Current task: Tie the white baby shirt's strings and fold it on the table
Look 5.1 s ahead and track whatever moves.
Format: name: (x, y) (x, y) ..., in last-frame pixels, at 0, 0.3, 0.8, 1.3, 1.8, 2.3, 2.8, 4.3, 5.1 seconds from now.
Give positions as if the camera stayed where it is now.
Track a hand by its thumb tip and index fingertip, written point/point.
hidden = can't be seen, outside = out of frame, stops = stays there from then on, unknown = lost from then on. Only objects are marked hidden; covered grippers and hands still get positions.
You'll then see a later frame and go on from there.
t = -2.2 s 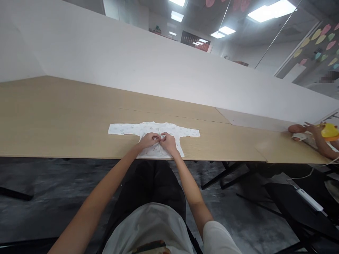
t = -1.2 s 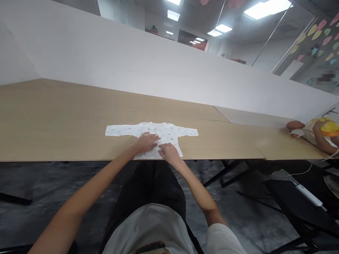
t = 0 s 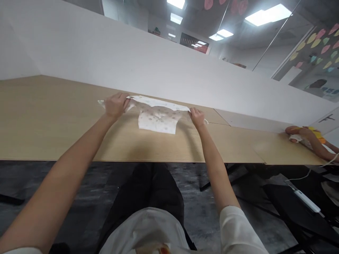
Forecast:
white patterned baby shirt: (158, 115) (158, 134) (157, 142) (157, 140) (157, 140) (155, 140) (157, 139) stops
left hand: (131, 100)/(129, 98) (127, 133)/(124, 133) (106, 146)/(115, 140) (103, 140)/(108, 134) (108, 139)/(105, 134) (108, 139)/(105, 134) (110, 141)/(109, 134) (134, 149)/(144, 144) (136, 148)/(141, 144)
right hand: (188, 112)/(189, 114) (185, 137)/(187, 138) (198, 148)/(194, 145) (206, 147)/(202, 143) (201, 139)/(202, 136) (158, 139)/(153, 134) (149, 147)/(146, 142) (185, 153)/(178, 148) (184, 148)/(179, 146)

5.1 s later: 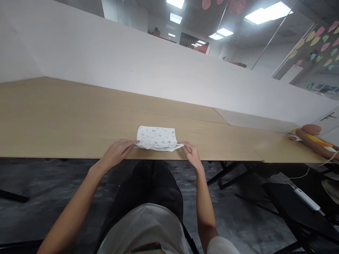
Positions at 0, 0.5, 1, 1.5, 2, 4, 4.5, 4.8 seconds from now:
left hand: (135, 146)/(140, 143) (140, 127)/(140, 129) (141, 130)/(141, 132) (141, 130)/(140, 132) (141, 130)/(140, 132) (128, 127)/(123, 126) (122, 124)/(123, 122) (154, 129)/(156, 129)
right hand: (181, 146)/(178, 144) (175, 132)/(174, 133) (172, 134)/(171, 132) stops

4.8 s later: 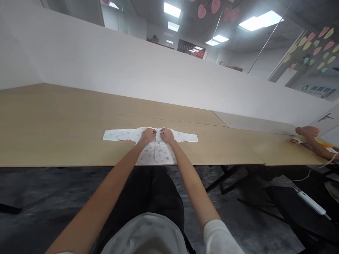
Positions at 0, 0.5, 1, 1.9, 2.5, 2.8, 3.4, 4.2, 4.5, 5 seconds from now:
left hand: (153, 133)/(155, 133) (156, 134)/(158, 133) (157, 134)/(158, 133) (158, 134)/(158, 133) (158, 139)/(157, 140) (156, 140)/(157, 139) (157, 139)/(157, 139) (157, 138)/(156, 142) (155, 146)/(155, 147) (156, 146)/(156, 149)
right hand: (163, 133)/(161, 131) (159, 133)/(157, 133) (160, 134)/(157, 131) (161, 133)/(159, 130) (163, 133)/(163, 127) (162, 138)/(159, 134) (161, 138)/(159, 135) (164, 137)/(163, 133) (160, 146)/(159, 148) (160, 148)/(159, 150)

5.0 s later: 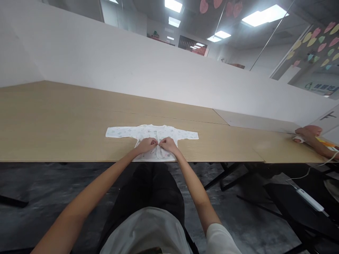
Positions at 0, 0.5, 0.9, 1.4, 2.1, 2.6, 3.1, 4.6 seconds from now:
left hand: (157, 143)/(157, 146) (158, 143)/(159, 144) (159, 144)/(160, 145) (156, 132)/(157, 132) (157, 131)/(158, 131) (157, 131)/(158, 130) (157, 130)/(158, 130) (153, 134)/(155, 134)
right hand: (161, 145)/(160, 147) (162, 141)/(160, 142) (160, 139)/(160, 138) (163, 135)/(166, 132) (160, 133)/(160, 131) stops

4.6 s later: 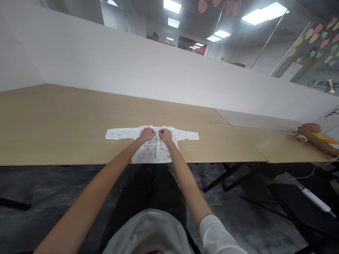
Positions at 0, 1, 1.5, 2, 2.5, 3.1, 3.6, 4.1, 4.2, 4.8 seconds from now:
left hand: (153, 135)/(156, 136) (158, 139)/(159, 138) (158, 137)/(159, 137) (158, 137)/(159, 137) (159, 136)/(160, 137) (157, 137)/(158, 138) (157, 137)/(159, 137) (156, 139)/(157, 139) (155, 142)/(156, 143) (158, 145)/(160, 146)

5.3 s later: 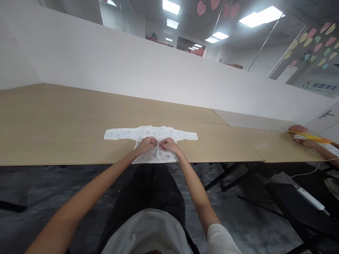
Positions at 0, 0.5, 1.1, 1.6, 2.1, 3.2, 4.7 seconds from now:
white patterned baby shirt: (156, 143) (156, 142) (156, 143) (156, 143) (159, 114) (157, 137) (156, 140)
left hand: (155, 144)/(157, 144) (155, 144)/(157, 142) (154, 146)/(155, 145) (137, 131)/(135, 130) (132, 98)/(128, 96) (104, 141)/(112, 140) (111, 141)/(111, 137)
right hand: (162, 146)/(160, 148) (160, 146)/(159, 148) (160, 146)/(158, 147) (176, 132)/(176, 132) unknown

